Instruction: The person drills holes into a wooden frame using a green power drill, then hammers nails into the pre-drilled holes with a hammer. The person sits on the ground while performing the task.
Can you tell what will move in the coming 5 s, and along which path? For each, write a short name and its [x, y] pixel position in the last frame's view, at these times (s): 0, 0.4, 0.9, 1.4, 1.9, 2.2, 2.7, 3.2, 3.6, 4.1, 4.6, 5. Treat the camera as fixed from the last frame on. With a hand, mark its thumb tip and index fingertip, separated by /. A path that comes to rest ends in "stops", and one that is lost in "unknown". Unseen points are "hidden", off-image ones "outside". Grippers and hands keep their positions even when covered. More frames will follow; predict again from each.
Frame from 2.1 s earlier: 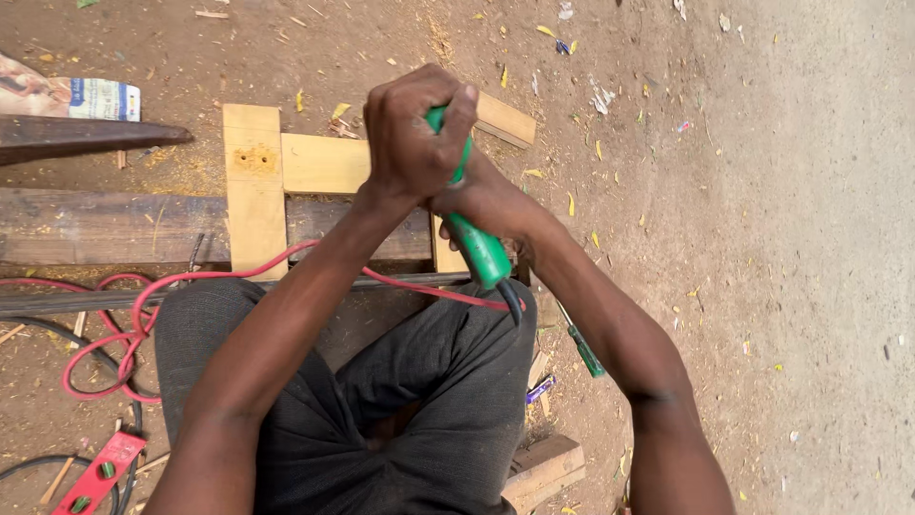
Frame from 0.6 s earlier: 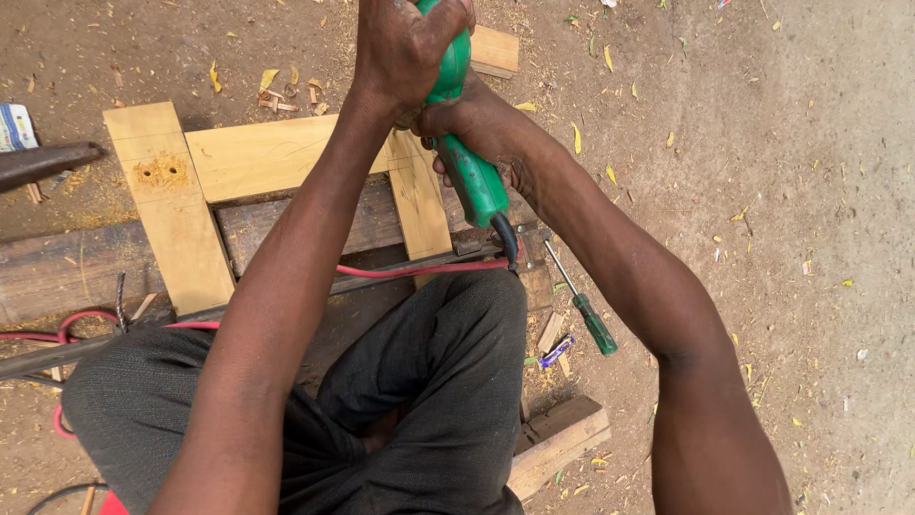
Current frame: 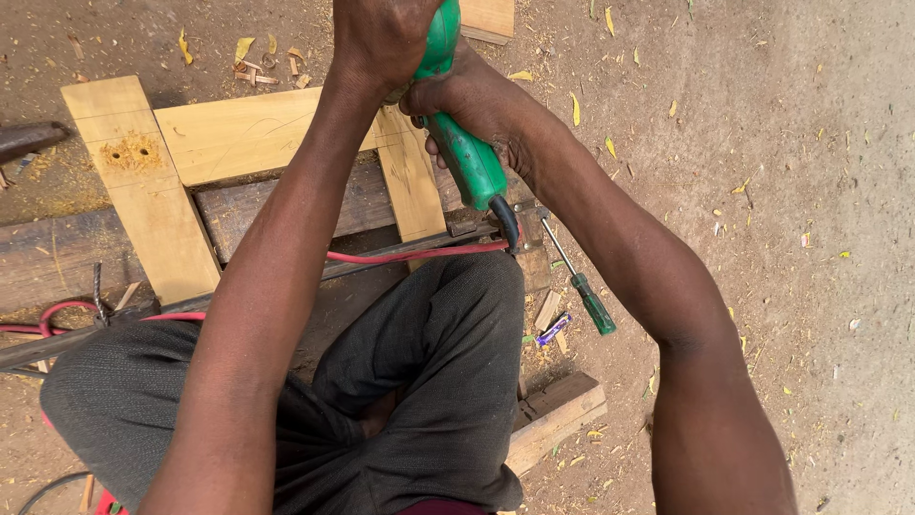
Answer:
green power drill: [446, 93] [437, 91] [435, 96] [435, 94] [432, 99] [428, 105] [425, 104] [416, 114] [424, 116] [415, 103] [428, 97] [526, 113]
right hand: [407, 110]/[402, 80] [405, 120]/[401, 85] [403, 119]/[400, 93] [404, 120]/[398, 93] [403, 126]/[396, 83] [398, 126]/[397, 85] [398, 126]/[395, 84] [380, 130]/[395, 81] [382, 126]/[410, 64] [384, 122]/[444, 38] [402, 121]/[451, 31] [480, 153]/[506, 73]

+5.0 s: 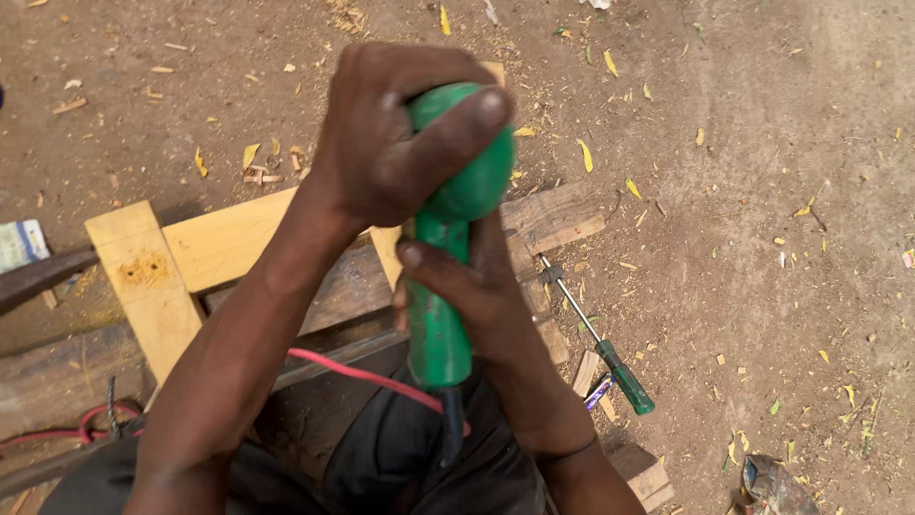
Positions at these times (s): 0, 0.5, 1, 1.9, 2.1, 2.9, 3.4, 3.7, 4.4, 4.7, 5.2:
green power drill: [450, 207] [459, 221] [444, 216] [452, 194] [455, 194] [447, 193] [444, 193] [445, 192] [444, 196] [438, 194] [426, 209]
left hand: [481, 111]/[478, 123] [460, 143]/[470, 125] [447, 129]/[454, 133] [456, 116]/[456, 127] [454, 114]/[451, 131] [447, 117]/[454, 130] [441, 120]/[448, 132] [436, 120]/[444, 136] [439, 125]/[446, 135] [433, 126]/[444, 137] [437, 140]/[447, 151]
right hand: [411, 249]/[442, 166] [424, 258]/[442, 190] [412, 251]/[423, 194] [420, 227]/[428, 208] [424, 230]/[431, 207] [421, 229]/[428, 192] [420, 227]/[427, 194] [419, 229]/[426, 196] [417, 228]/[427, 193] [416, 227]/[424, 192] [389, 224]/[402, 200]

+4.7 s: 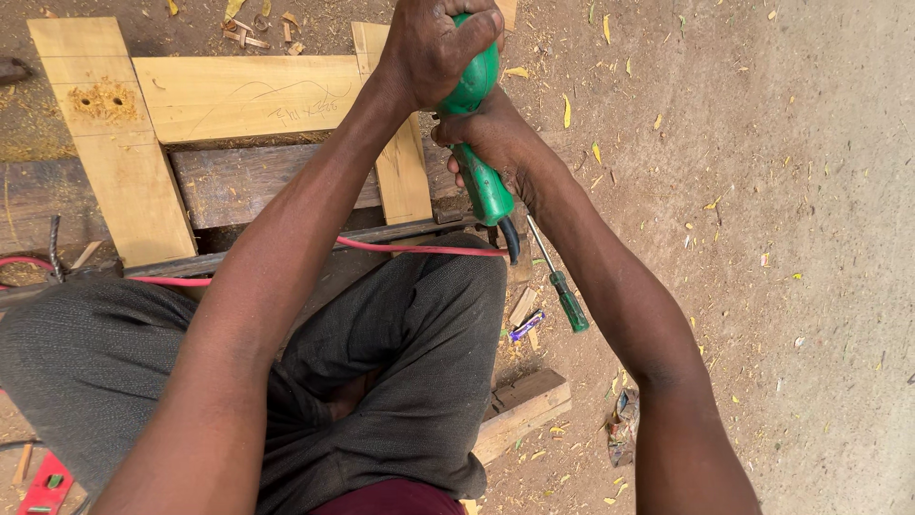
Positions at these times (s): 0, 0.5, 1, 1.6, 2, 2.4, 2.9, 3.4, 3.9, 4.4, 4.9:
green power drill: [469, 107] [458, 117] [436, 103] [440, 93] [525, 101] [429, 102] [461, 83] [351, 48] [192, 27] outside outside
left hand: [494, 26]/[494, 44] [496, 42]/[494, 61] [493, 30]/[494, 47] outside/[508, 21] [652, 62]/[600, 32] [498, 134]/[493, 96] [356, 257]/[353, 226] [339, 286]/[341, 266] [323, 256]/[310, 228] [219, 273]/[14, 147] outside
right hand: [436, 138]/[447, 103] [414, 125]/[426, 104] [429, 118]/[449, 81] [460, 116]/[477, 48] [532, 151]/[513, 91] [448, 131]/[428, 106] [465, 119]/[443, 79] [361, 109]/[305, 63] [196, 77]/[128, 57] outside outside

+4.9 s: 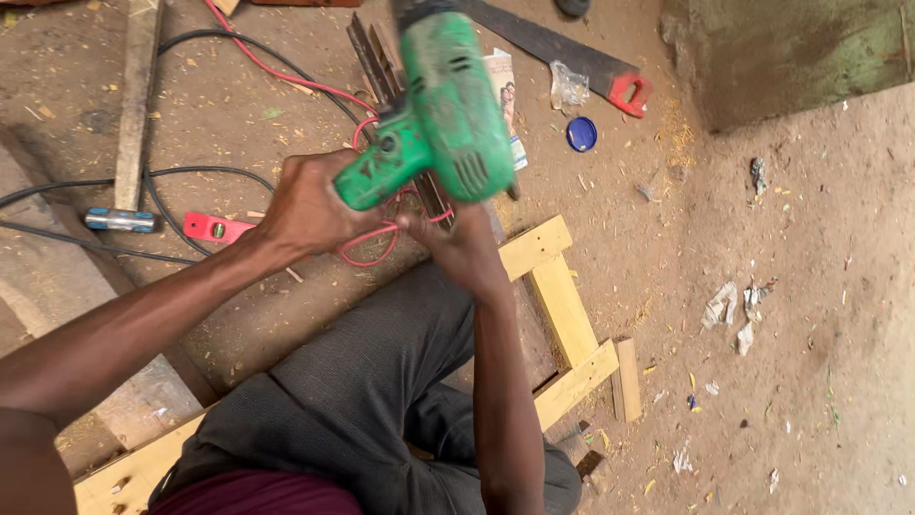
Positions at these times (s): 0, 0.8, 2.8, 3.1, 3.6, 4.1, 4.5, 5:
green power drill: [443, 114] [276, 136] [319, 130] stops
blue-headed hammer with wooden handle: [134, 122] [134, 122] hidden [505, 278] [592, 352] [584, 334] [587, 332] [589, 342]
small wooden peg: hidden hidden hidden [483, 255] [576, 237] [556, 235] stops
left hand: [377, 216]/[369, 185] [258, 196]/[233, 165] [219, 166]/[194, 147] [455, 225]/[459, 221] [564, 241]/[557, 230] [551, 227]/[552, 229] [547, 222]/[539, 228] [557, 237]/[570, 229]
right hand: [423, 217]/[452, 158] [516, 408]/[529, 393] [488, 354]/[478, 344] [559, 355]/[493, 302] [511, 366]/[530, 352] [515, 361]/[502, 356] stops

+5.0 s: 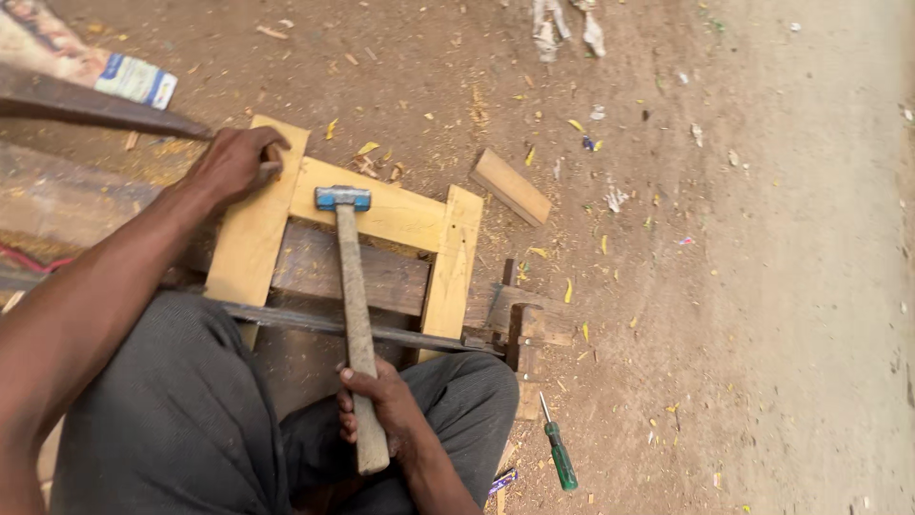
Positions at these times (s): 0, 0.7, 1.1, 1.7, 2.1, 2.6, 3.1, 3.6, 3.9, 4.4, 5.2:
blue-headed hammer with wooden handle: [356, 315] [364, 273] [355, 237] [344, 244] [403, 197] [348, 199] [349, 207] [353, 235] [380, 295] [373, 291] [376, 297]
left hand: [278, 168]/[282, 142] [277, 188]/[279, 141] [278, 163]/[282, 118] [267, 170]/[270, 106] [231, 176]/[217, 98] [215, 184]/[210, 128] [214, 180]/[208, 121] [220, 178]/[210, 125] [231, 160]/[225, 143] outside outside
right hand: [344, 369]/[342, 365] [349, 359]/[362, 339] [351, 318]/[363, 295] [347, 334]/[366, 295] [401, 296]/[419, 265] [382, 272]/[393, 265] [398, 270]/[409, 265] [394, 293]/[405, 278] [387, 317]/[381, 337] [378, 322]/[378, 342] [377, 327]/[373, 346]

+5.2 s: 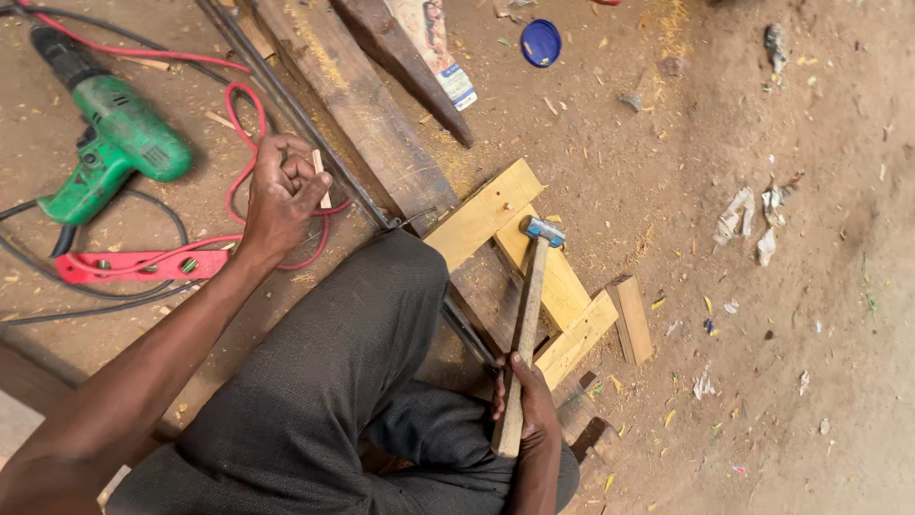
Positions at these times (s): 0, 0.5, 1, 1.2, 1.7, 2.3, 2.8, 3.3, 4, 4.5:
blue-headed hammer with wooden handle: [526, 329] [524, 319] [527, 316] [519, 308] [516, 283] [531, 271] [547, 265] [543, 253] [625, 239] [560, 235]
small wooden peg: [322, 179] [499, 162] [511, 168] [511, 170] [504, 175] stops
left hand: [326, 173]/[314, 154] [497, 175]/[494, 177] [500, 176]/[491, 177] [498, 178]/[496, 176] [497, 185]/[502, 180] [497, 181]/[495, 181] [484, 216]/[493, 144] [481, 232]/[470, 143] [461, 240]/[456, 159] [453, 236]/[446, 146]
right hand: [514, 351]/[496, 362] [510, 349]/[500, 358] [513, 344]/[502, 342] [506, 337]/[500, 343] [504, 320]/[512, 322] [516, 318]/[523, 325] [530, 316]/[537, 314] [539, 305]/[547, 307] [589, 299]/[590, 301] [548, 294]/[554, 291]

